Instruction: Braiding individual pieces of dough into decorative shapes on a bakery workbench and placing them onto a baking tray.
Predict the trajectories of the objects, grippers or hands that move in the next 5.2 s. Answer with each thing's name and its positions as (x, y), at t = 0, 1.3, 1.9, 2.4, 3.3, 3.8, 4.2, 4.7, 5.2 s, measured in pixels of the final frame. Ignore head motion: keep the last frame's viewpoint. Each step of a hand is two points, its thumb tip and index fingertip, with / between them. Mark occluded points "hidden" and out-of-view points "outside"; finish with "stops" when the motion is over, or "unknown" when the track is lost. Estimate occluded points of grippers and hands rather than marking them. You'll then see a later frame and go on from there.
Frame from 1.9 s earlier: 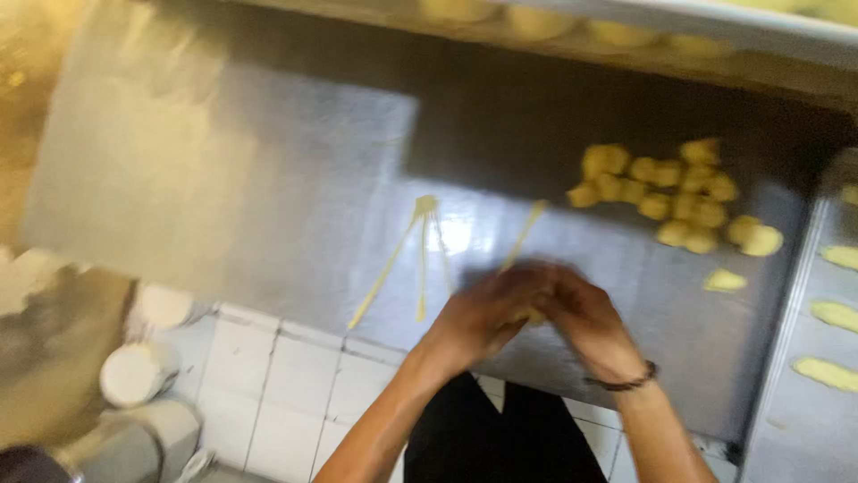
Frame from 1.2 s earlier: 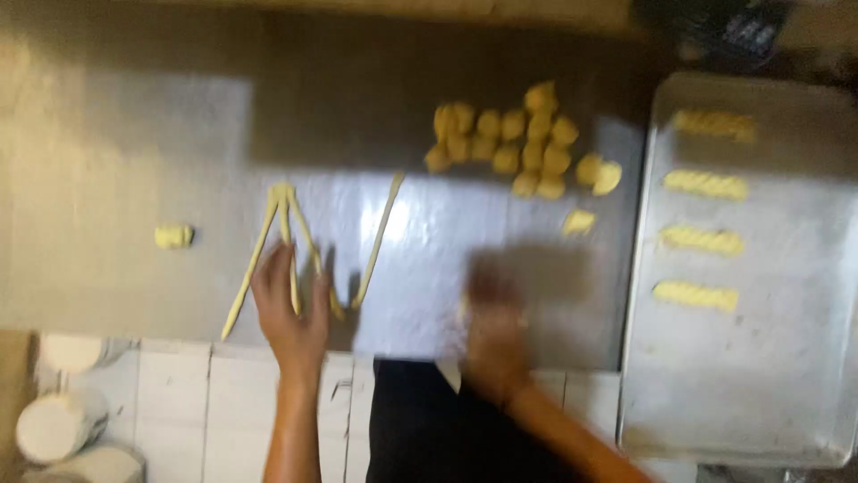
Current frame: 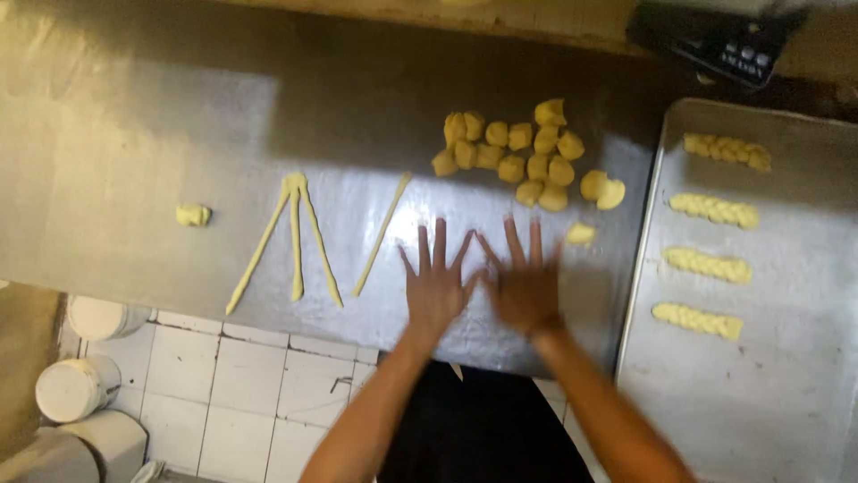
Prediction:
yellow dough piece: (480, 274) (434, 243) (434, 227) stops
yellow dough piece: (193, 215) (193, 215) (412, 262) (492, 293) (533, 293) (537, 326) (530, 342) (548, 280) (402, 236)
left hand: (483, 266)/(469, 225) (372, 309)/(362, 282) (375, 384)/(369, 353) (427, 353)/(414, 313) (476, 293)/(488, 281) (519, 355)/(525, 313) (510, 361)/(513, 320) (483, 277)/(501, 249) (415, 300)/(409, 282)
right hand: (480, 270)/(481, 231) (331, 132)/(317, 118) (430, 289)/(416, 259) (470, 301)/(514, 265) (585, 312)/(579, 301) (507, 354)/(538, 311) (505, 373)/(531, 329) (612, 290)/(620, 275) (411, 175)/(402, 172)

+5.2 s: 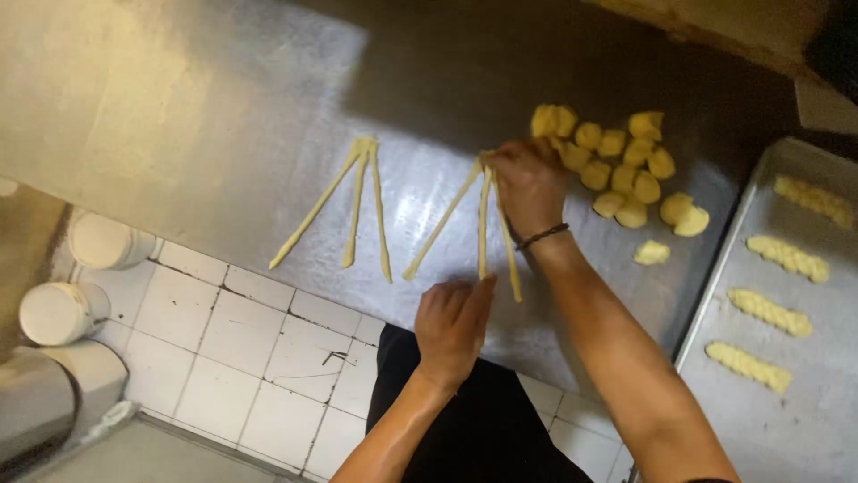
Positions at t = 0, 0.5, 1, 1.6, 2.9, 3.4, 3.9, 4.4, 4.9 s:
three-strand dough braid: (357, 201) (357, 201) (357, 190) (353, 159) (348, 162) (348, 169) (354, 176) (352, 181) (351, 173)
left hand: (487, 294)/(490, 274) (432, 327)/(439, 306) (277, 228)/(271, 220) (350, 199)/(337, 168) (335, 192)/(326, 172) (297, 184)/(298, 168) (333, 241)/(337, 217) (345, 225)/(344, 217) (340, 223)/(333, 218)
right hand: (499, 165)/(492, 160) (504, 141)/(499, 124) (384, 245)/(396, 245) (433, 170)/(445, 166) (384, 210)/(390, 186) (305, 214)/(315, 193) (345, 232)/(342, 204) (359, 214)/(364, 207) (378, 246)/(353, 226)

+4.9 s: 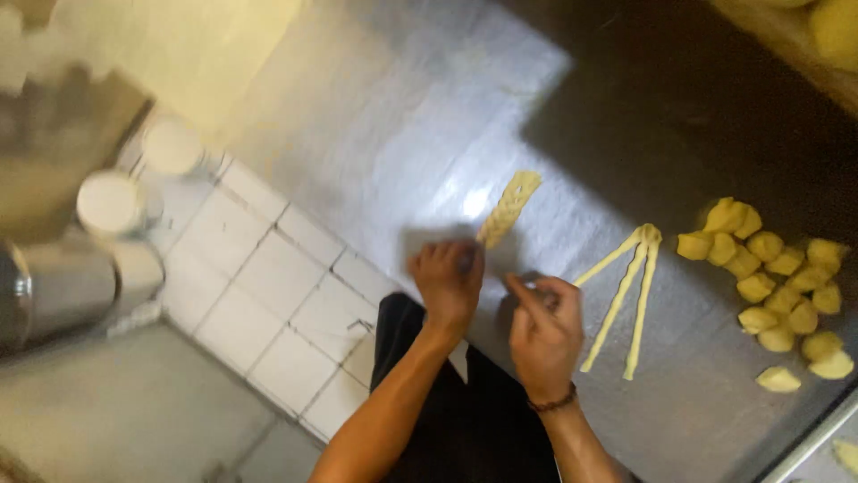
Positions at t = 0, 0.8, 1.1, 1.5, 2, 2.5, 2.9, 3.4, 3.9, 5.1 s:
three-strand dough braid: (507, 209) (508, 205) (499, 215) (596, 314) outside outside outside stops
three-strand dough braid: (622, 288) (622, 288) (622, 288) (622, 288) (622, 288) (622, 288) (622, 288) (613, 297) (632, 262) (627, 267)
left hand: (480, 256)/(475, 250) (488, 241)/(463, 253) (485, 252)/(476, 231) (559, 320)/(563, 282) outside outside outside (539, 328)/(536, 317) (597, 244)/(593, 224) (595, 243)/(597, 225)
right hand: (527, 303)/(512, 277) (582, 216)/(578, 190) (521, 194)/(523, 192) (654, 360)/(665, 316) outside outside outside (622, 376)/(653, 373) (589, 338)/(611, 342) (561, 283)/(592, 276)

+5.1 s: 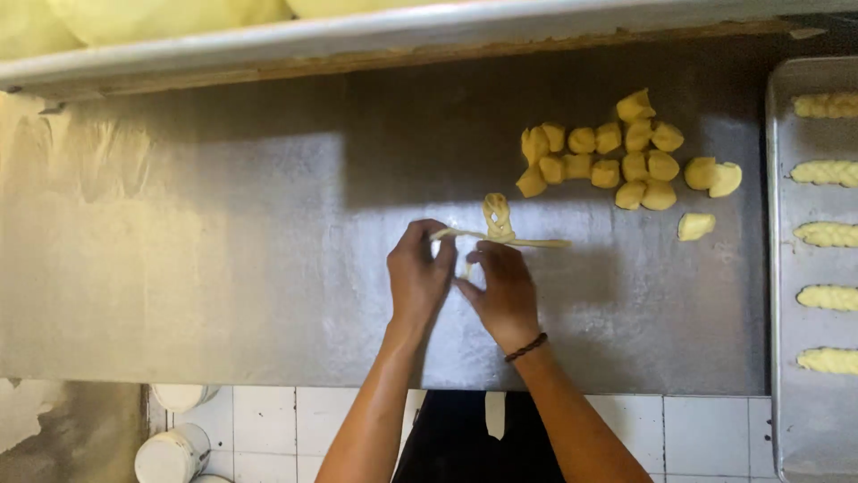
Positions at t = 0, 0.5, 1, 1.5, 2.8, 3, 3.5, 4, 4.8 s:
three-strand dough braid: (497, 231) (503, 229) (501, 233) (505, 234) (494, 232) (488, 223) (507, 233) (827, 412) outside
left hand: (448, 238)/(438, 224) (486, 281)/(457, 250) (535, 288)/(525, 271) (494, 269)/(487, 271) (507, 267)/(500, 286) (502, 261)/(482, 280) (506, 265)/(498, 268) (781, 421)/(764, 380) outside
right hand: (460, 281)/(473, 260) (541, 247)/(550, 240) (551, 255)/(557, 250) (534, 287)/(529, 268) (684, 285)/(673, 260) (623, 236)/(606, 211) (515, 217)/(506, 206) outside outside

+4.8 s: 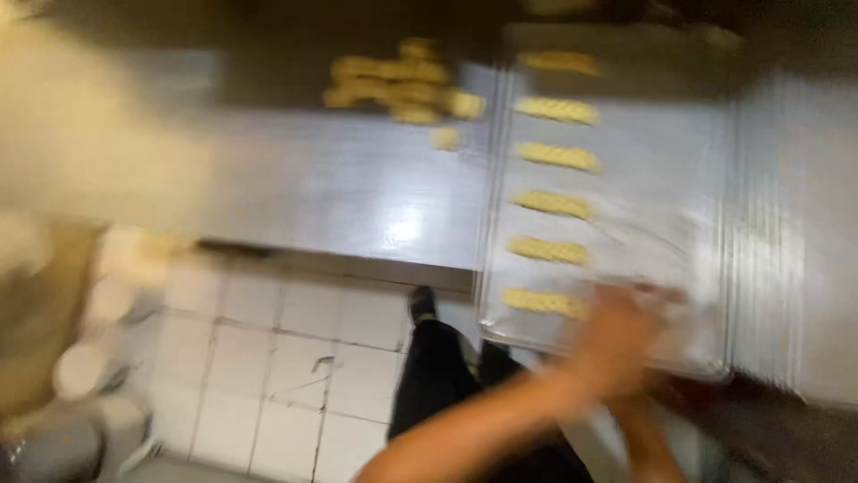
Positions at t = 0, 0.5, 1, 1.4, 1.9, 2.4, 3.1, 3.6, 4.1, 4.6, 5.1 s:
yellow dough piece: (445, 138) (445, 138) (394, 209) (375, 231) (394, 178) (376, 223) (384, 191) (213, 160) (164, 175) stops
yellow dough piece: (356, 93) (356, 93) (356, 93) (356, 93) (356, 93) (356, 93) (356, 93) (356, 93) (356, 93) (356, 93) (326, 154)
yellow dough piece: (343, 103) (343, 103) (343, 103) (343, 103) (343, 103) (343, 103) (343, 103) (339, 100) (334, 96) (330, 93) (300, 170)
right hand: (596, 329)/(591, 300) (538, 260)/(545, 247) (386, 223)/(406, 191) (368, 230)/(401, 196) (407, 195)/(415, 156) (367, 236)/(383, 199) (403, 180)/(408, 151) (254, 133)/(246, 123) (184, 130)/(171, 111) (321, 116)/(306, 83) (289, 186)/(283, 161)

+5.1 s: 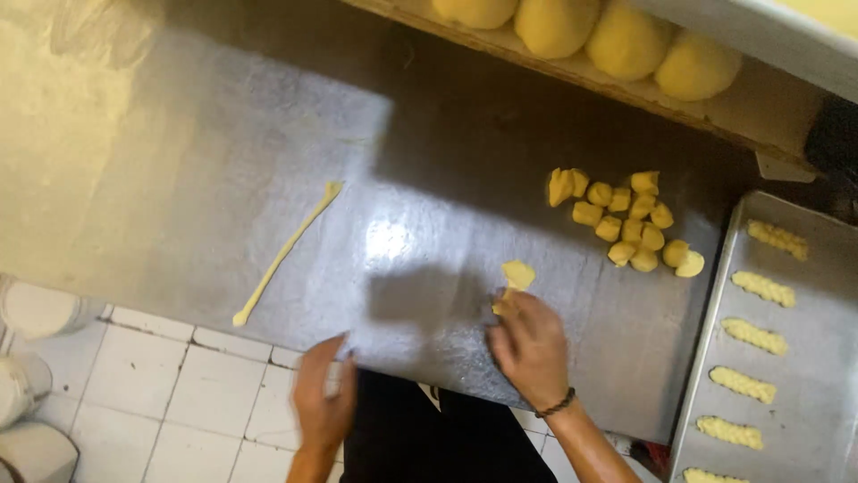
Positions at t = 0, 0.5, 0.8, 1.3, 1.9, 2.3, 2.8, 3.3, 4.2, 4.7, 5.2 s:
yellow dough piece: (517, 275) (625, 266) (502, 347) (484, 272) (518, 326) (501, 318) (495, 295) (351, 263) stops
yellow dough piece: (503, 305) (468, 266) (439, 236) (439, 236) (439, 236) (439, 236) (439, 236) (439, 236) (492, 332) (517, 283) (506, 350)
left hand: (353, 355)/(342, 333) (459, 279)/(463, 263) (460, 270)/(444, 227) (474, 297)/(478, 266) (498, 298)/(491, 260) (510, 303)/(510, 259) (447, 320)/(444, 272) (383, 343)/(373, 316) (400, 378)/(394, 349) (466, 281)/(485, 269) (483, 386)/(492, 340)
right hand: (492, 327)/(498, 299) (643, 270)/(676, 245) (488, 352)/(508, 304) (496, 228)/(531, 191) (560, 301)/(562, 272) (506, 306)/(521, 271) (537, 270)/(533, 261) (326, 204)/(314, 187) (473, 341)/(500, 291) (553, 303)/(553, 285) (494, 367)/(519, 323)

